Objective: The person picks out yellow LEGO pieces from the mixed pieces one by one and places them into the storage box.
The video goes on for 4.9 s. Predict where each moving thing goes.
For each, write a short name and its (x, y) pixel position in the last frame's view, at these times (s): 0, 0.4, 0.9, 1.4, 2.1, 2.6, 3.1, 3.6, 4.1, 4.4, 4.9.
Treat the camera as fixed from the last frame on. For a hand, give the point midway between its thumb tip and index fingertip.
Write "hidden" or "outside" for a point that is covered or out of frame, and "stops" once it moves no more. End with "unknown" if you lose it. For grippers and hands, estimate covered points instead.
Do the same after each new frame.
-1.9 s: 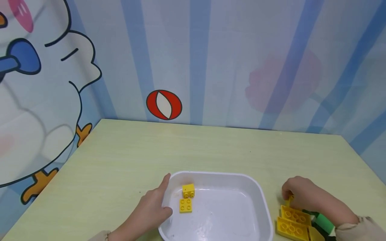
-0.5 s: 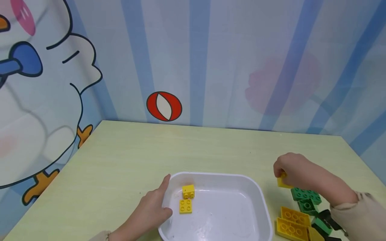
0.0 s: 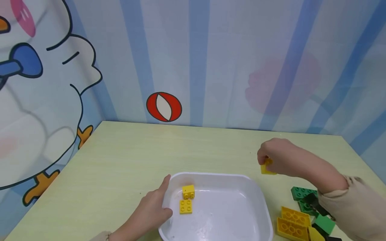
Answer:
small square yellow brick: (268, 167) (247, 167) (228, 176) (214, 187) (204, 202) (202, 204) stops
right hand: (258, 165) (240, 164) (223, 172) (210, 181) (201, 192) (197, 196) (196, 196) stops

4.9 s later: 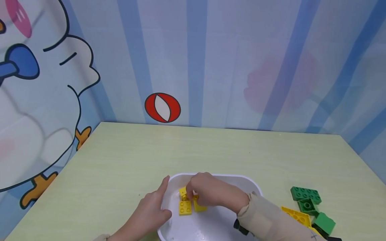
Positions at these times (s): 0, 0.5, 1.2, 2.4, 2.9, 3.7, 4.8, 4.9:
right hand: (194, 194) (194, 192) (200, 188) (222, 180) (231, 179) (254, 185) (276, 207) (276, 208)

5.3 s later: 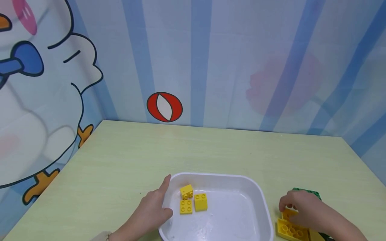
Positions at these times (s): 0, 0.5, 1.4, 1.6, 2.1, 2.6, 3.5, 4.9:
long yellow brick: (289, 214) (288, 213) (287, 213) (287, 214) (287, 213) (286, 212) (287, 209) (276, 191)
right hand: (276, 209) (274, 208) (273, 210) (273, 212) (273, 211) (272, 210) (274, 208) (266, 190)

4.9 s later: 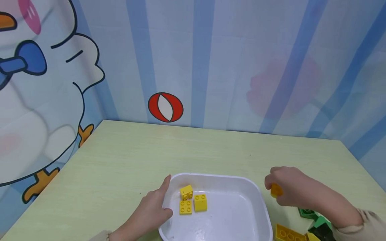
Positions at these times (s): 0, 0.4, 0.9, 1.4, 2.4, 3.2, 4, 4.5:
long yellow brick: (276, 191) (267, 188) (253, 189) (242, 192) (219, 199) (200, 209) (190, 217) (185, 222)
right hand: (266, 191) (258, 189) (247, 189) (236, 191) (215, 199) (200, 207) (192, 213) (187, 216)

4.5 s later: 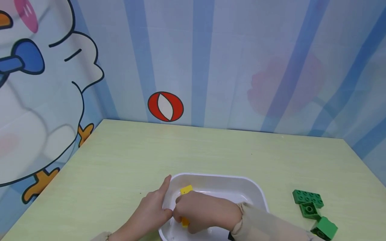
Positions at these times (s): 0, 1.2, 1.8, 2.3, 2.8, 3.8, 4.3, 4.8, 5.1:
right hand: (187, 217) (185, 220) (185, 220) (184, 219) (184, 217) (189, 212) (194, 210) (204, 208) (211, 206)

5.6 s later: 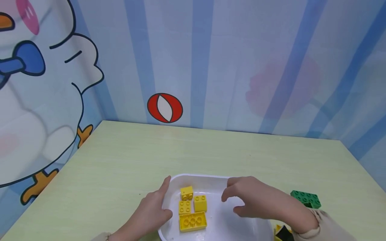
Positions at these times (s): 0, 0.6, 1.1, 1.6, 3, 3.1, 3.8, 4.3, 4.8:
long yellow brick: (280, 234) (280, 234) (280, 234) (280, 234) (281, 234) (281, 234) (282, 234) (285, 226) (285, 212)
right hand: (225, 202) (246, 201) (261, 203) (270, 212) (261, 232) (260, 232) (263, 231) (266, 225) (275, 210)

